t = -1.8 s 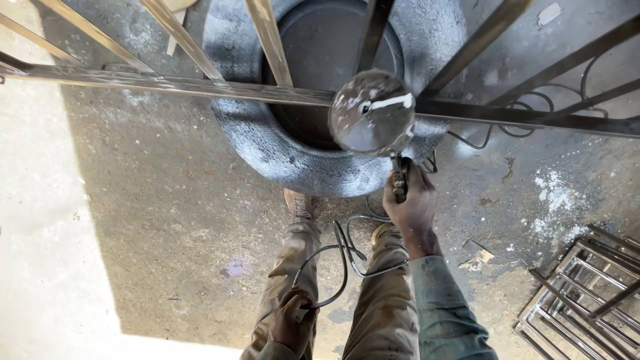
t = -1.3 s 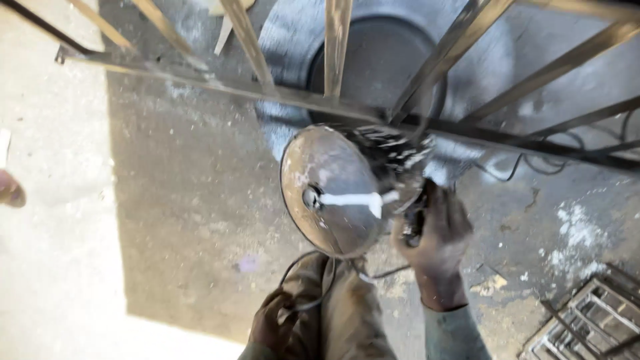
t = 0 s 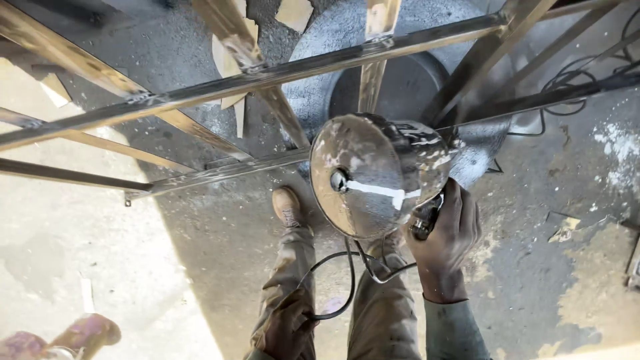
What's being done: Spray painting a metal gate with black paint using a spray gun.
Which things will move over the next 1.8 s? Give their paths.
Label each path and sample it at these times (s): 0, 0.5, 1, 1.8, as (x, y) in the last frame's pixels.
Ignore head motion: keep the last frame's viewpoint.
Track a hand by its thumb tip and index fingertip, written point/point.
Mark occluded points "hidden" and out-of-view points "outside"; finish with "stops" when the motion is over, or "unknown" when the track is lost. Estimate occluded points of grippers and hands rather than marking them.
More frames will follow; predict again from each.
metal spray gun with paint cup: (395, 180) (371, 147) (377, 149) (384, 155)
black coiled air hose: (352, 270) (318, 270) (322, 274) (328, 273)
left hand: (318, 325)/(312, 321) (283, 323)/(278, 315) (277, 330)/(274, 322) (288, 325)/(285, 318)
right hand: (427, 204)/(447, 180) (385, 188)/(399, 168) (389, 196)/(403, 175) (395, 186)/(414, 173)

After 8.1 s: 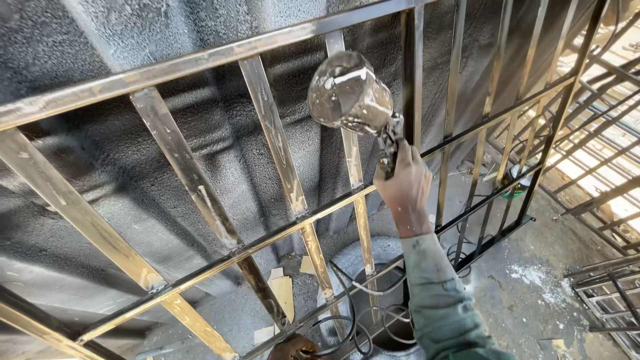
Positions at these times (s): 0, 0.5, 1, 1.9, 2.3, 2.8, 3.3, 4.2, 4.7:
metal spray gun with paint cup: (367, 110) (350, 72) (353, 132) (349, 103) (367, 129) (375, 181) (376, 212) (383, 261) (388, 233)
black coiled air hose: hidden hidden (346, 312) (350, 310) (348, 311) (355, 323) (362, 336) outside outside
right hand: (385, 169)/(398, 141) (378, 131)/(391, 95) (374, 184)/(389, 158) (375, 160)/(388, 131) (383, 187)/(398, 161) (387, 233)/(392, 220) (391, 256)/(404, 235) (402, 300)/(408, 292) (414, 274)/(422, 250)

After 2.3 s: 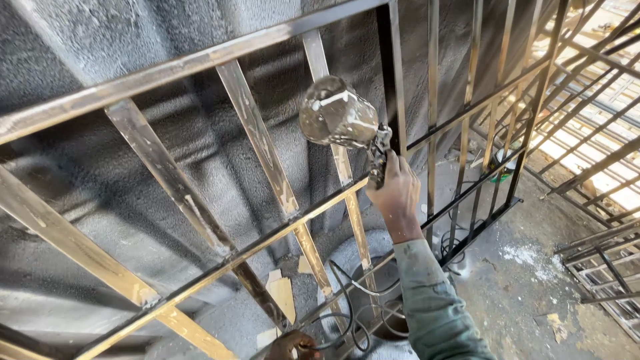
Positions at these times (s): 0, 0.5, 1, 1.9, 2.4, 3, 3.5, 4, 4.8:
metal spray gun with paint cup: (355, 124) (367, 174) (370, 206) (381, 253) (384, 225) (385, 263) (391, 295) (388, 313) (392, 299)
black coiled air hose: (350, 305) (359, 317) (366, 329) outside (401, 352) outside outside outside outside
left hand: (316, 354)/(320, 347) (329, 353)/(326, 344) outside/(332, 354) outside outside outside outside outside outside
right hand: (376, 181)/(388, 153) (383, 225)/(387, 212) (389, 248)/(400, 226) (403, 290)/(407, 281) (412, 263)/(418, 239) (411, 298)/(416, 274) (416, 324)/(415, 307) (415, 338)/(412, 322) (419, 315)/(418, 291)

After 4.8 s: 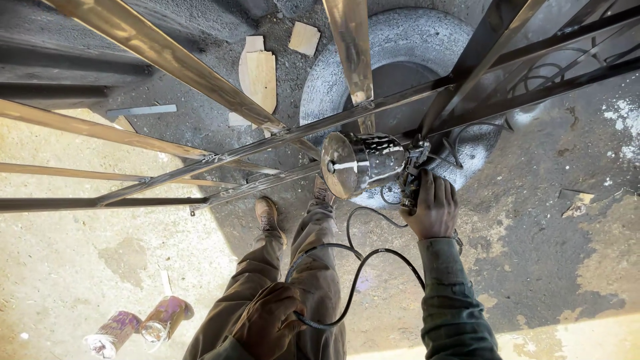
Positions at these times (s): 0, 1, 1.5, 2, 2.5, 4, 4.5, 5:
metal spray gun with paint cup: (380, 163) (442, 178) (526, 174) (444, 194) (548, 142) (323, 162) (305, 149) (229, 190)
black coiled air hose: (357, 272) (348, 295) (320, 293) (308, 300) (304, 297) (277, 344) (232, 354) (213, 358)
left hand: (309, 328)/(300, 316) (295, 338)/(289, 327) (255, 340)/(254, 334) (227, 338)/(220, 330) (236, 341)/(234, 330) (209, 358)/(204, 346) outside/(168, 355) outside/(151, 344)
right hand: (407, 199)/(426, 171) (413, 213)/(416, 207) (454, 205)/(466, 198) (391, 239)/(392, 226) (467, 195)/(465, 195) (321, 229)/(325, 233) (311, 225)/(316, 225) (245, 254)/(251, 255)

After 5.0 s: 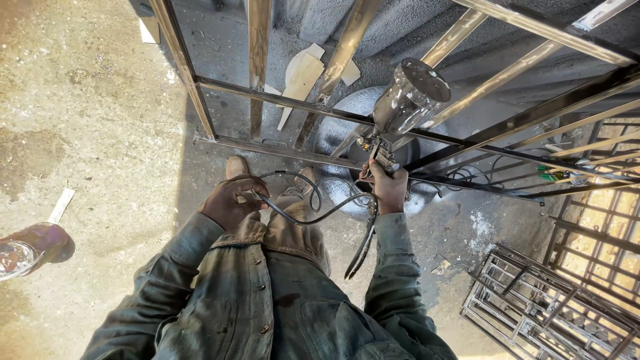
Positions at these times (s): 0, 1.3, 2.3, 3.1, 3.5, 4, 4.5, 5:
metal spray gun with paint cup: (396, 118) (365, 99) (279, 71) (271, 64) (273, 74) (284, 104) (369, 161) (290, 120)
black coiled air hose: (333, 211) (266, 203) (239, 203) (241, 200) (242, 203) (230, 204) (249, 205) (234, 204)
left hand: (271, 203)/(270, 191) (198, 190)/(199, 182) (181, 201)/(182, 193) (189, 198)/(190, 190) (189, 201)/(190, 193) (168, 214)/(167, 206) (190, 205)/(192, 197) (174, 205)/(177, 198)
right hand: (369, 160)/(368, 163) (334, 141)/(336, 142) (264, 127)/(268, 129) (262, 120)/(261, 123) (261, 133)/(259, 138) (260, 143)/(263, 141) (329, 173)/(326, 172) (259, 146)/(263, 152)

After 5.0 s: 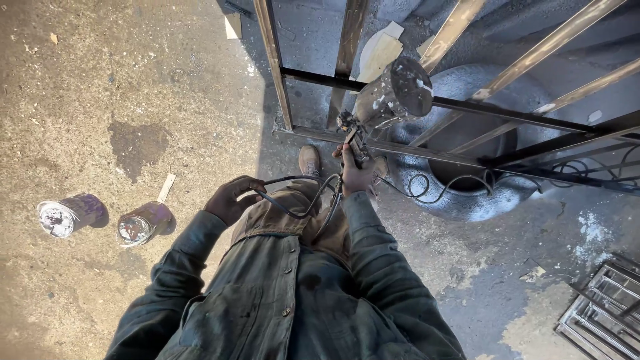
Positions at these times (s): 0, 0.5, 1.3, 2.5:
metal spray gun with paint cup: (375, 110) (426, 124) (580, 145) (573, 114)
black coiled air hose: (316, 198) (334, 194) (398, 199) (484, 220)
left hand: (262, 197)/(264, 190) (266, 194)/(269, 187) (322, 183)/(326, 176) (415, 198)/(414, 189)
right hand: (341, 139)/(344, 145) (386, 150)/(382, 150) (504, 174)/(499, 174) (530, 163)/(529, 161)

